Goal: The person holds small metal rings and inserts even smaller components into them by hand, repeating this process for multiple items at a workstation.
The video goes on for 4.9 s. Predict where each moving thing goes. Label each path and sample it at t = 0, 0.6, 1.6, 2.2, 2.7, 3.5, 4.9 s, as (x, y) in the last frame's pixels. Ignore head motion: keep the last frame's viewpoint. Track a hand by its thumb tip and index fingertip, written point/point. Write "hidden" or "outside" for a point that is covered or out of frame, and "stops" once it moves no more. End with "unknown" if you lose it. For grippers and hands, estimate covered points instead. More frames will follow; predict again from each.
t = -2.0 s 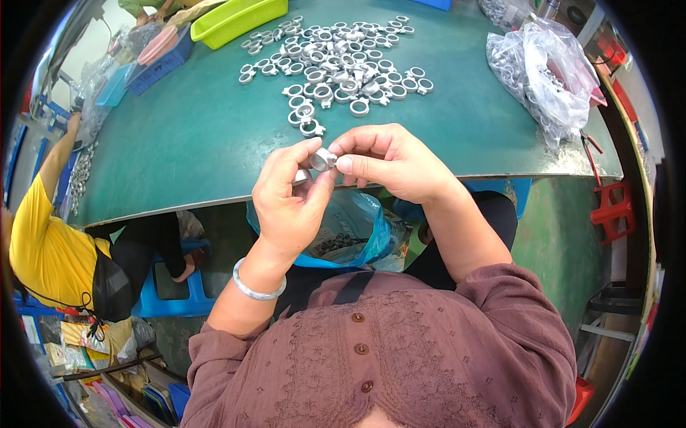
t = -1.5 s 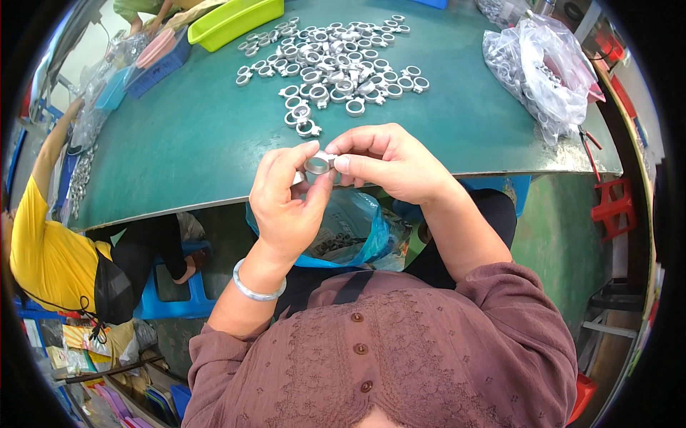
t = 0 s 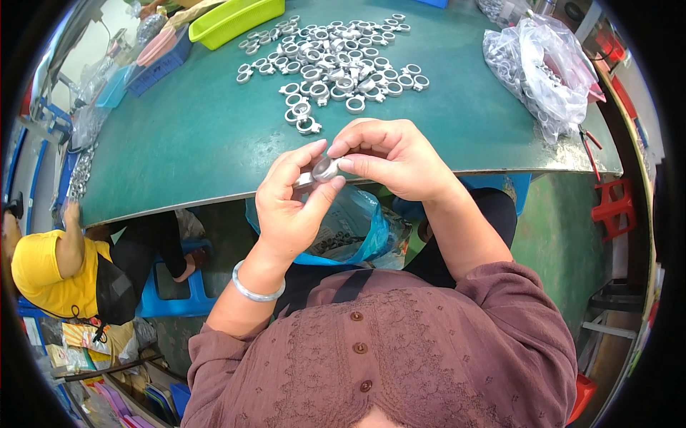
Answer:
silver metal ring with tab: (301, 108) (301, 108) (310, 109) (315, 148) (324, 151) (327, 155) (281, 182)
left hand: (333, 180)/(319, 144) (331, 186)/(306, 139) (324, 210)/(321, 192) (323, 171)/(311, 132) (325, 168)/(316, 138) (333, 177)/(319, 142) (276, 167)/(284, 153)
right hand: (346, 164)/(334, 154) (343, 166)/(324, 137) (322, 119)/(314, 112) (323, 160)/(316, 156) (335, 159)/(325, 150) (344, 151)/(332, 142) (327, 133)/(315, 120)

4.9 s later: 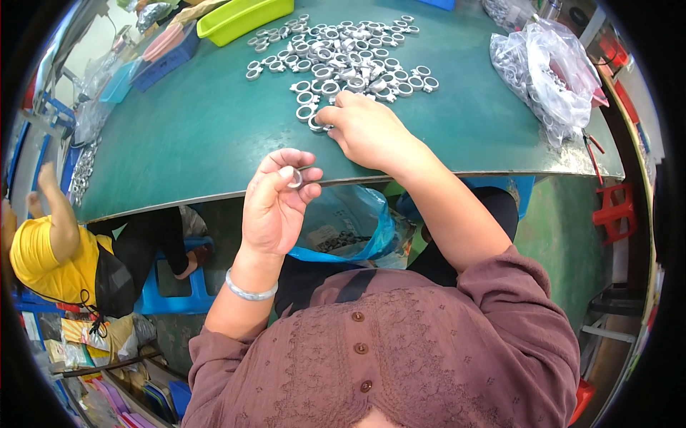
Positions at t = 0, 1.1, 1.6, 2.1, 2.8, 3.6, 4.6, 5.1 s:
silver metal ring with tab: (294, 178) (309, 179) (313, 185) (312, 190) (317, 190) (316, 190) hidden hidden
silver metal ring with tab: (317, 122) (334, 155) (343, 156) (344, 159) (350, 160) (347, 161) (355, 162) (364, 169)
left hand: (289, 163)/(297, 150) (338, 169)/(333, 138) (351, 176)/(337, 144) (345, 174)/(338, 143) (347, 173)/(344, 167) (345, 173)/(342, 168) (341, 169)/(354, 168) (350, 176)/(362, 177)
right hand: (338, 131)/(326, 118) (349, 150)/(336, 157) (356, 142)/(346, 145) (358, 144)/(347, 146) (359, 145)/(341, 140) (359, 160)/(340, 139) (364, 144)/(346, 139) (364, 146)/(351, 146)

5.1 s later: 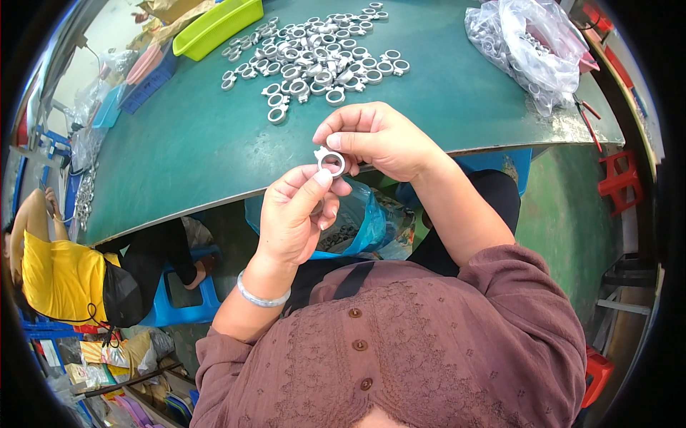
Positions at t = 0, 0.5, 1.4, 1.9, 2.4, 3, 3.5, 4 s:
silver metal ring with tab: hidden hidden (302, 194) (298, 195) (293, 194) (299, 194) (259, 167) (262, 163)
silver metal ring with tab: (332, 164) (325, 160) (322, 171) (324, 165) (321, 164) (321, 169) (275, 141) (275, 137)
left hand: (320, 172)/(333, 171) (321, 172)/(328, 160) (336, 182)/(310, 156) (334, 183)/(314, 153) (323, 177)/(314, 164) (331, 180)/(311, 155) (287, 146)/(262, 136) (282, 142)/(263, 131)
right hand: (330, 140)/(319, 142) (339, 138)/(321, 143) (334, 162)/(318, 150) (336, 153)/(323, 146) (338, 155)/(323, 147) (332, 153)/(310, 133) (330, 141)/(316, 133) (330, 144)/(316, 137)

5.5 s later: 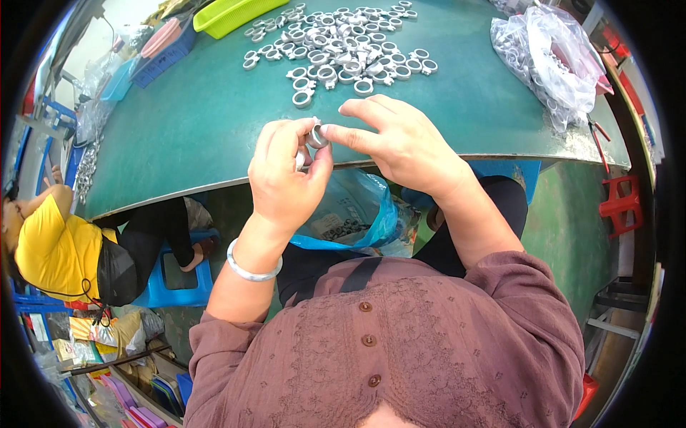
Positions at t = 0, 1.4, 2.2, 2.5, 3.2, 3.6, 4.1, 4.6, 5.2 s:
silver metal ring with tab: hidden (307, 93) (310, 154) (311, 163) (319, 169) (320, 173) (324, 178) hidden hidden
silver metal ring with tab: (301, 98) (301, 98) (301, 98) (301, 98) (301, 98) (301, 98) (301, 98) (305, 101) (304, 159)
left hand: (321, 145)/(315, 124) (312, 170)/(310, 142) (318, 170)/(308, 140) (323, 175)/(304, 146) (328, 189)/(315, 154) (328, 187)/(306, 148) (329, 190)/(298, 149) (333, 203)/(326, 181) (303, 169)/(311, 150)
right hand: (367, 137)/(333, 128) (324, 104)/(320, 96) (327, 166)/(317, 143) (328, 166)/(319, 150) (336, 166)/(328, 155) (343, 172)/(333, 160) (345, 166)/(331, 142) (317, 112)/(312, 100) (327, 171)/(317, 160)

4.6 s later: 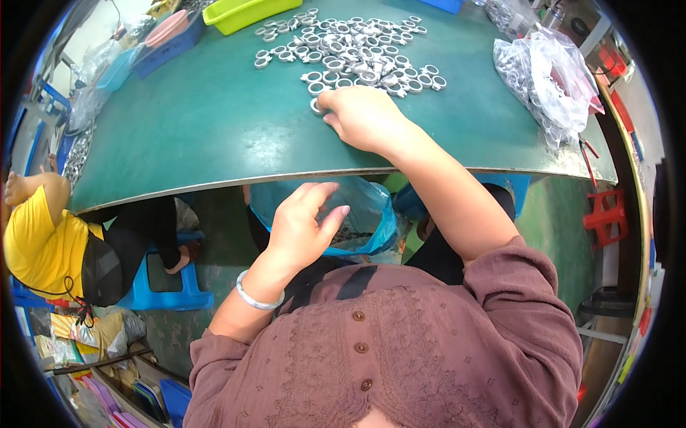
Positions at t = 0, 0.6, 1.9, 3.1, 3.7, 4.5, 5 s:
silver metal ring with tab: (318, 105) (321, 162) (343, 173) (342, 184) hidden hidden hidden
silver metal ring with tab: (378, 97) (378, 97) (378, 97) (378, 97) (368, 107) (341, 165) (345, 168)
left hand: (340, 208)/(335, 186) (319, 172)/(325, 154) (343, 189)/(324, 153) (347, 198)/(322, 161) (337, 196)/(328, 172) (342, 181)/(336, 150) (346, 184)/(343, 159)
right hand: (329, 117)/(324, 105) (343, 175)/(336, 164) (359, 174)/(351, 161) (359, 176)/(351, 165) (373, 116)/(371, 108) (356, 175)/(354, 156) (358, 174)/(355, 158)

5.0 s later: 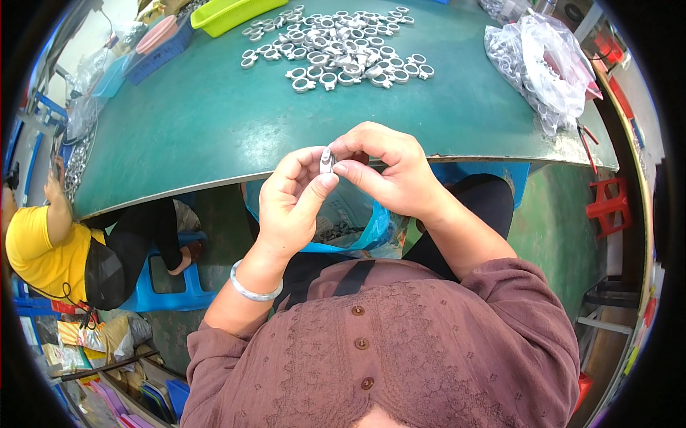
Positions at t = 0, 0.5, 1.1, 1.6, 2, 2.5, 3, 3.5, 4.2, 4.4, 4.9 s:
silver metal ring with tab: (326, 162) (324, 166) (328, 166) (332, 171) (332, 174) (333, 178) (335, 176) (340, 174) (341, 162) (351, 156) (395, 121)
left hand: (331, 178)/(328, 153) (335, 180)/(317, 153) (338, 183)/(321, 148) (340, 186)/(316, 140) (341, 188)/(320, 138) (345, 188)/(319, 138) (347, 188)/(321, 138) (350, 184)/(324, 133) (344, 178)/(329, 148) (352, 170)/(340, 147) (387, 140)/(376, 116)
right hand: (342, 167)/(337, 152) (342, 173)/(333, 152) (348, 166)/(336, 153) (353, 168)/(337, 137) (352, 169)/(336, 134) (351, 169)/(334, 137) (350, 166)/(334, 139) (354, 163)/(335, 140) (361, 156)/(347, 130) (368, 145)/(355, 122) (399, 108)/(387, 97)

